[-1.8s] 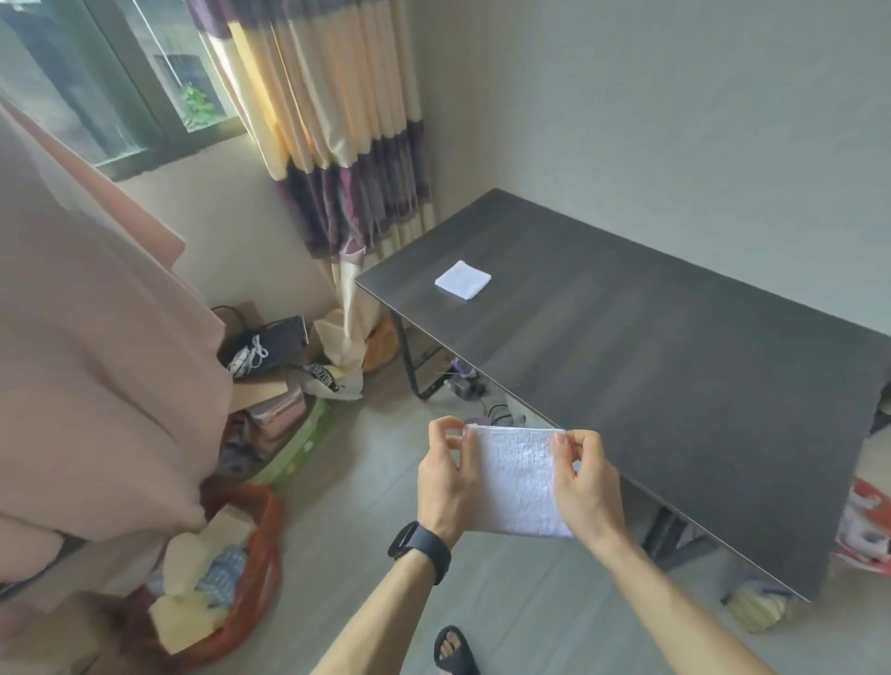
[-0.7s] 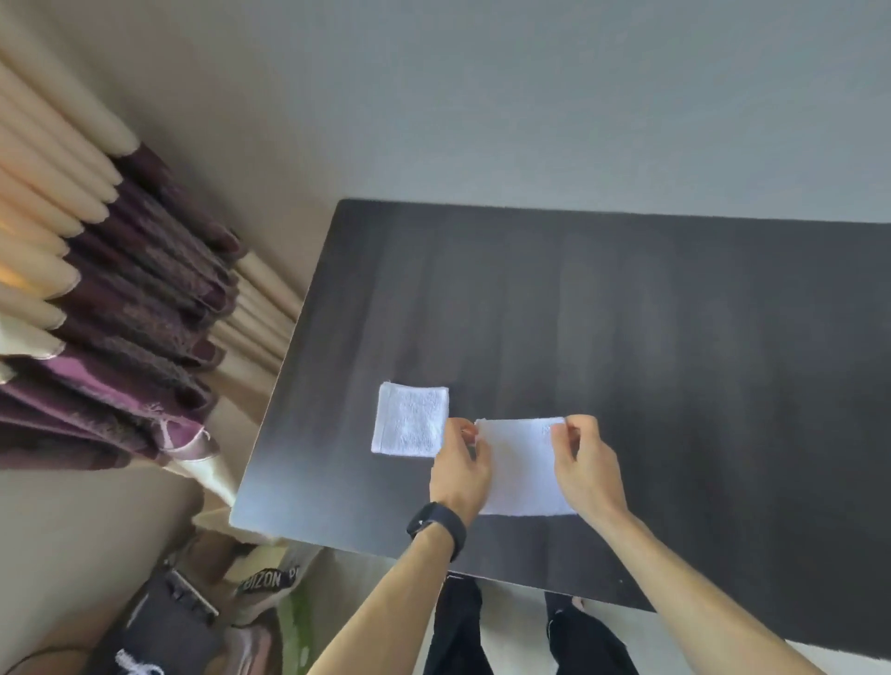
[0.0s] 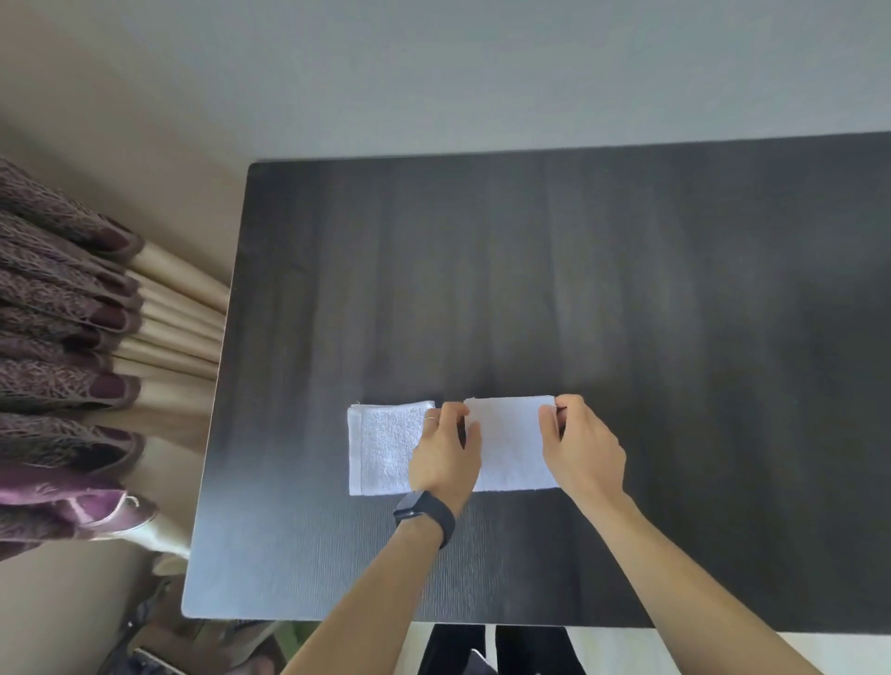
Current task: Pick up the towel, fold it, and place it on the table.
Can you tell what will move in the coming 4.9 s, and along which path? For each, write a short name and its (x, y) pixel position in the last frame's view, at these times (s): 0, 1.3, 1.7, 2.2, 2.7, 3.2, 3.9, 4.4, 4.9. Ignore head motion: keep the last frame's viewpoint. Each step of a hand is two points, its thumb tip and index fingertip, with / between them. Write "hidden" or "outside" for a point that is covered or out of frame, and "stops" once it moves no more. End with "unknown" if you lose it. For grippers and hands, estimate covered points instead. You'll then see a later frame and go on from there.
small white towel: (511, 443) (549, 489) hidden hidden hidden hidden hidden hidden hidden
left hand: (470, 419)/(465, 413) (807, 493)/(819, 410) unknown
right hand: (553, 407)/(560, 411) outside unknown

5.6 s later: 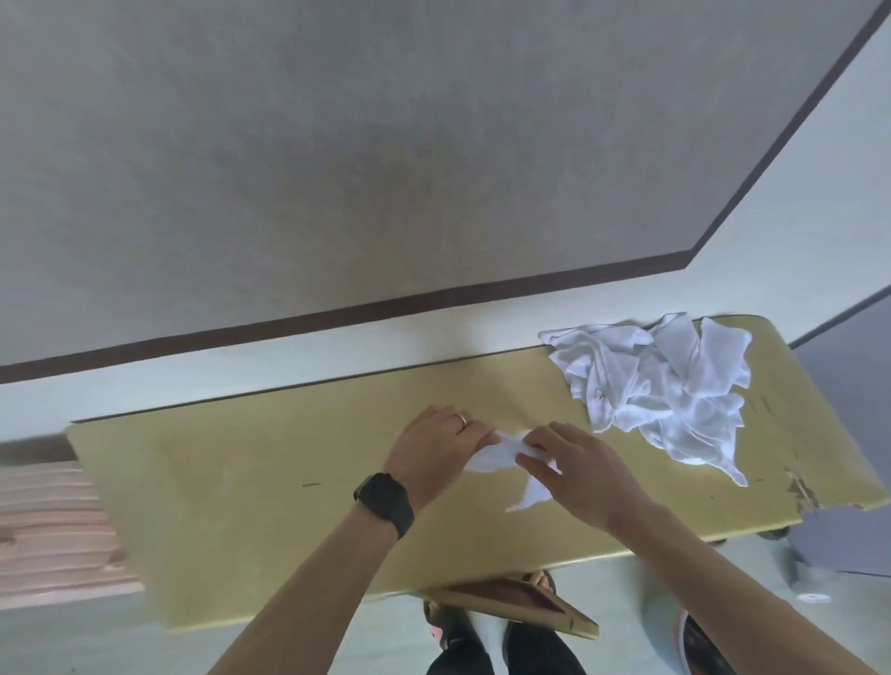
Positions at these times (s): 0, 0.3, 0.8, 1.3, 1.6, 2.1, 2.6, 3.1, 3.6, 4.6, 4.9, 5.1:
small white towel: (512, 463) (482, 463) (442, 381) (455, 472) (461, 504) (462, 480) (462, 482) (459, 482) (454, 463) (451, 497) (449, 475) (449, 472)
left hand: (485, 433)/(483, 427) (398, 449)/(415, 422) (349, 374)/(357, 364) (389, 541)/(393, 539) (396, 541)/(403, 539) (398, 454)/(402, 446) (399, 453)/(403, 451) (432, 486)/(429, 457) (438, 517)/(433, 502) (439, 551)/(440, 551) (425, 465)/(426, 468) (420, 450)/(419, 454)
right hand: (525, 456)/(530, 452) (553, 443)/(539, 432) (533, 371)/(529, 363) (535, 538)/(529, 531) (531, 543)/(528, 540) (523, 445)/(517, 440) (522, 447)/(519, 445) (484, 487)/(503, 459) (443, 442)/(435, 428) (494, 551)/(482, 543) (474, 454)/(472, 459) (477, 441)/(473, 447)

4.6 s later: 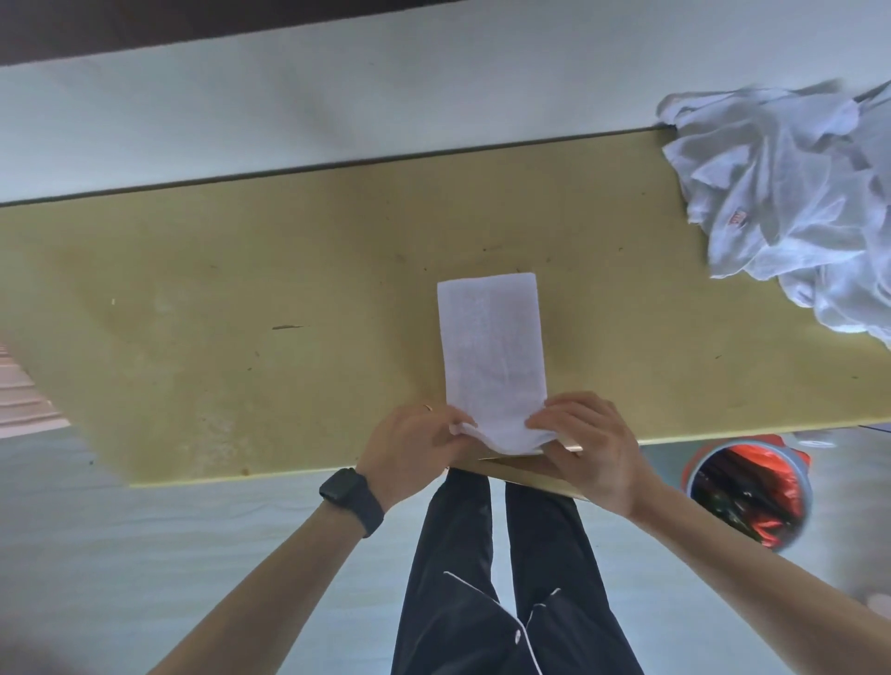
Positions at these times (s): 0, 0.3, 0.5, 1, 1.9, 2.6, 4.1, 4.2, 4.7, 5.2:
small white towel: (493, 362) (492, 331) (490, 325) (490, 319) (493, 318) (496, 321) hidden hidden hidden hidden
left hand: (472, 429)/(473, 428) (457, 315)/(456, 317) (447, 291)/(443, 295) (447, 283)/(442, 291) (479, 331)/(470, 279) (461, 303)/(447, 297) unknown
right hand: (546, 432)/(531, 420) (534, 303)/(528, 310) (537, 283)/(527, 291) (535, 272)/(539, 288) (512, 325)/(535, 276) (522, 286)/(529, 290) unknown

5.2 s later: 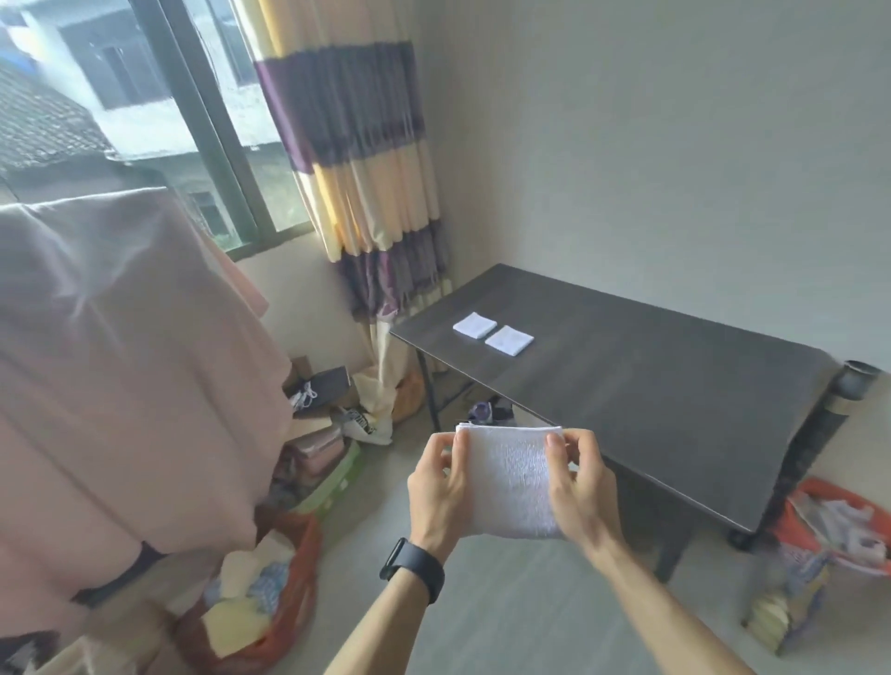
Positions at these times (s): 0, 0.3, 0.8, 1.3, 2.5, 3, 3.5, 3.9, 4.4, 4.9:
small white towel: (508, 480) (460, 379) (439, 315) (451, 300) (471, 314) (472, 317) (469, 312) (469, 312) hidden hidden
left hand: (461, 430)/(470, 450) (427, 352)/(435, 368) (424, 298)/(428, 310) (444, 291)/(443, 297) (468, 306)/(466, 311) (468, 322)/(475, 313) (466, 320)/(477, 310) (518, 310)/(538, 304) (604, 396)/(638, 405) outside
right hand: (553, 438)/(549, 449) (490, 352)/(488, 360) (464, 304)/(462, 311) (472, 297)/(469, 303) (490, 316)/(496, 322) (479, 319)/(493, 321) (478, 312)/(489, 316) (513, 318)/(527, 319) (539, 427)/(572, 450) unknown

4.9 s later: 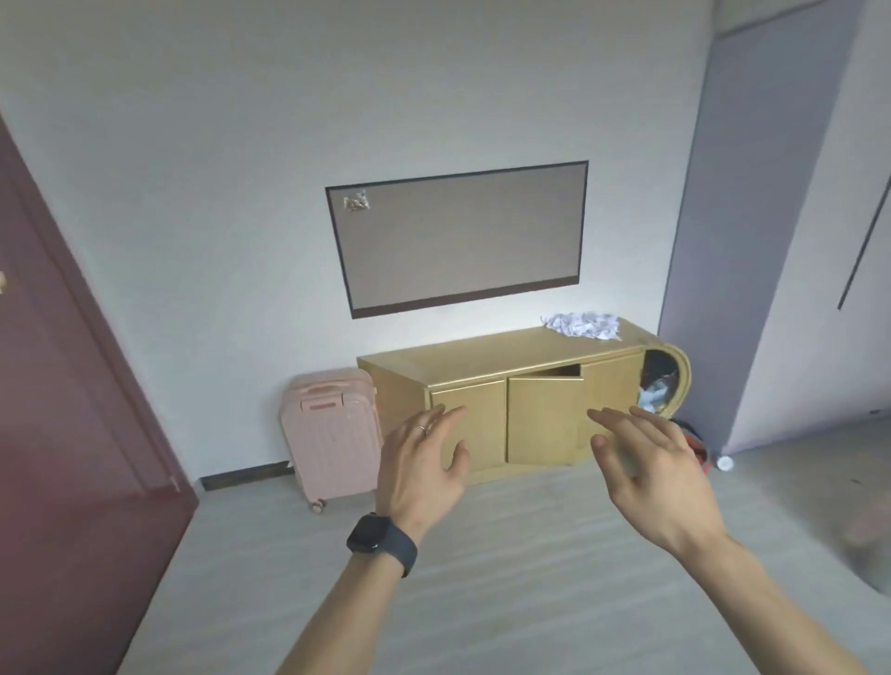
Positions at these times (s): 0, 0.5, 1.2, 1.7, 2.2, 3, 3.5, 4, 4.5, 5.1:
small white towel: hidden hidden hidden (571, 326) (571, 326) (572, 300) (545, 294) (522, 314) (506, 302) (518, 347)
left hand: (459, 443)/(460, 410) (522, 322)/(523, 306) (543, 302)/(542, 295) (543, 309)/(543, 305) (536, 333)/(532, 331) (537, 317)/(533, 314) (539, 282)/(538, 285) (498, 303)/(499, 309) (485, 294)/(485, 297) (501, 364)/(503, 359)
right hand: (601, 437)/(591, 417) (603, 318)/(599, 311) (593, 295)/(592, 291) (579, 309)/(579, 307) (564, 325)/(567, 326) (573, 289)/(571, 291) (549, 273)/(547, 272) (540, 298)/(537, 300) (531, 292)/(530, 292) (549, 349)/(548, 350)

